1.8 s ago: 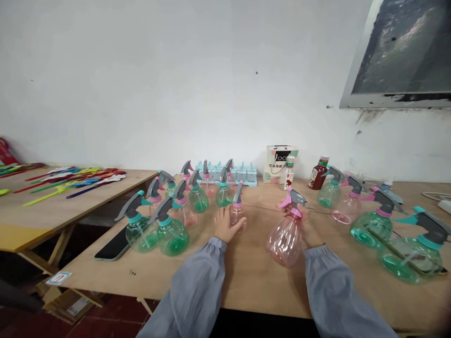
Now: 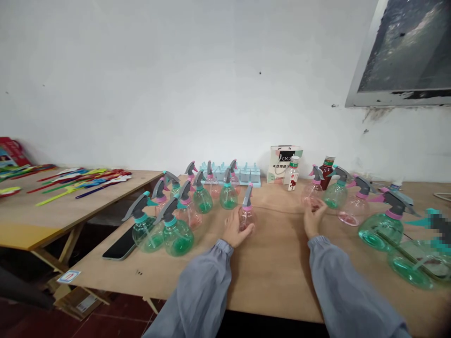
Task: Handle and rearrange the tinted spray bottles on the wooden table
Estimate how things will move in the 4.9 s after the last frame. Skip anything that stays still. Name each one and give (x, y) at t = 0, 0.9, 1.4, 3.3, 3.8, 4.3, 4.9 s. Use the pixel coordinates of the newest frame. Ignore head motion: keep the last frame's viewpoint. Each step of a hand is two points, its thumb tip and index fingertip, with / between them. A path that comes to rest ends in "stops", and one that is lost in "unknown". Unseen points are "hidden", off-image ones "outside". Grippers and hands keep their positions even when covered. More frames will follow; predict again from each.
pink spray bottle: (246, 215) (281, 236) (282, 239) (335, 218) (332, 207) stops
green spray bottle: (228, 194) (231, 199) (237, 212) (238, 214) (239, 213) (258, 225) (276, 230)
left hand: (251, 225)/(242, 206) (239, 207)/(239, 196) (243, 221)/(244, 209) (244, 222)/(244, 208) (244, 221)/(245, 209) (266, 232)/(269, 218) (239, 188)/(239, 180)
right hand: (307, 199)/(315, 196) (285, 206)/(270, 207) (292, 211)/(275, 203) (338, 204)/(341, 200) (332, 199)/(341, 196) (264, 219)/(270, 201) (275, 212)/(281, 199)

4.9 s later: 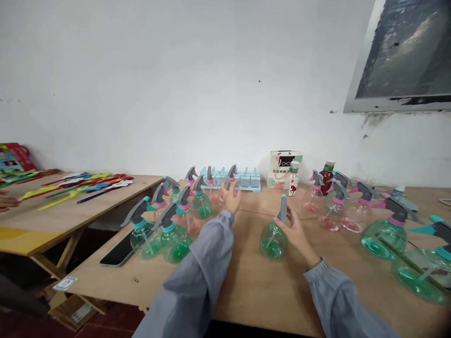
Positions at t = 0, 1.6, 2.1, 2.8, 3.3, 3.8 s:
green spray bottle: (275, 237) (291, 275) (311, 257) (332, 237) (355, 236) (361, 233)
pink spray bottle: (230, 188) (238, 222) (238, 223) (238, 223) (238, 222) (243, 226)
left hand: (239, 193)/(239, 185) (248, 230)/(249, 219) (248, 231)/(249, 220) (247, 230)/(248, 220) (247, 230)/(248, 220) (256, 237)/(255, 218)
right hand: (274, 218)/(280, 205) (291, 224)/(272, 225) unknown

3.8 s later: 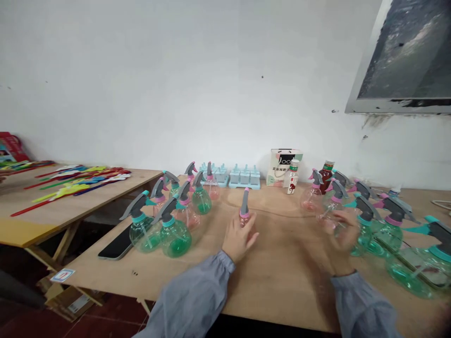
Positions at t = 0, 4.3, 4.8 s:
pink spray bottle: (245, 223) (385, 274) (383, 268)
green spray bottle: (175, 237) (246, 221) (258, 232)
left hand: (256, 233)/(255, 215) (250, 228)/(240, 207) (240, 222)/(228, 205)
right hand: (328, 219)/(334, 211) (334, 263)/(338, 253) (259, 215)/(266, 203)

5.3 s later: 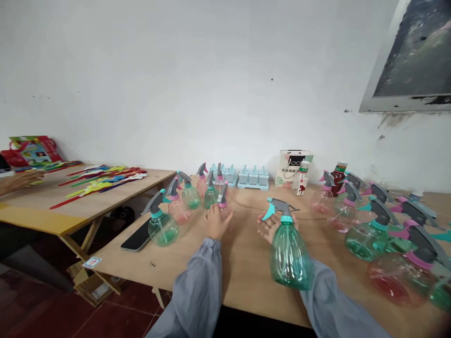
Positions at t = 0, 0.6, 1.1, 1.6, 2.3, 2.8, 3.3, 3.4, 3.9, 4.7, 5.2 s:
green spray bottle: (290, 253) (285, 271) (280, 266) (284, 275) (295, 222) (299, 198) stops
pink spray bottle: (222, 212) (235, 215) (236, 216) (236, 216) (236, 216) (235, 216) (238, 218) (239, 219) (261, 236) (268, 239) (277, 256)
green spray bottle: (211, 196) (211, 196) (211, 196) (211, 196) (211, 196) (211, 196) (211, 196) (211, 196) (211, 196) (227, 217) (235, 222)
left hand: (229, 210)/(220, 207) (242, 215)/(233, 212) (242, 215)/(234, 211) (242, 215)/(234, 211) (242, 216)/(234, 212) (242, 215)/(234, 211) (243, 220)/(237, 210) (241, 220)/(238, 210) (264, 243)/(255, 220) (233, 212)/(222, 204) (239, 220)/(230, 210)
right hand: (292, 214)/(266, 213) (286, 225)/(268, 230) (288, 224)/(269, 224) (284, 230)/(266, 229) (293, 209)/(297, 206) (288, 200)/(309, 200) (289, 197)/(313, 200) (292, 198)/(313, 201) (256, 221)/(258, 212) (263, 226)/(261, 209) (279, 219)/(263, 211)

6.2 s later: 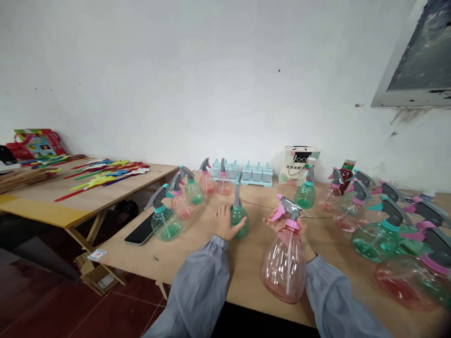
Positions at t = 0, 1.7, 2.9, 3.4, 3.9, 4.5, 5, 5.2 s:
pink spray bottle: (285, 262) (319, 215) (321, 209) stops
green spray bottle: (239, 219) (238, 219) (272, 237) (294, 253) (294, 269) (288, 261) (283, 257) (301, 252)
pink spray bottle: (224, 183) (224, 183) hidden (243, 215) stops
right hand: (297, 211)/(271, 203) (315, 204)/(325, 201) (268, 221)/(271, 204) (305, 209)/(277, 204) (307, 219)/(277, 206) (303, 214)/(275, 204) (297, 219)/(281, 211) (312, 220)/(307, 219)

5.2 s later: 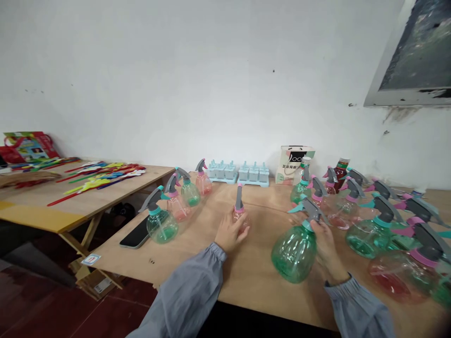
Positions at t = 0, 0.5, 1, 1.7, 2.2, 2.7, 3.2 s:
green spray bottle: (295, 251) (337, 239) (336, 234) stops
pink spray bottle: (238, 217) (243, 217) (254, 224) (277, 246) (282, 259) (281, 267) (281, 265)
green spray bottle: (161, 224) (161, 224) (161, 224) (161, 224) (202, 230) (237, 226) (238, 226)
left hand: (246, 228)/(248, 213) (249, 228)/(253, 212) (263, 243)/(268, 224) (184, 231)/(166, 219) (209, 233)/(195, 217) (242, 235)/(229, 214) (242, 235)/(229, 214)
right hand: (307, 219)/(302, 218) (343, 218)/(346, 212) (298, 232)/(307, 216) (275, 216)/(264, 206) (287, 208)/(264, 204) (289, 215)/(267, 206) (285, 211)/(266, 205)

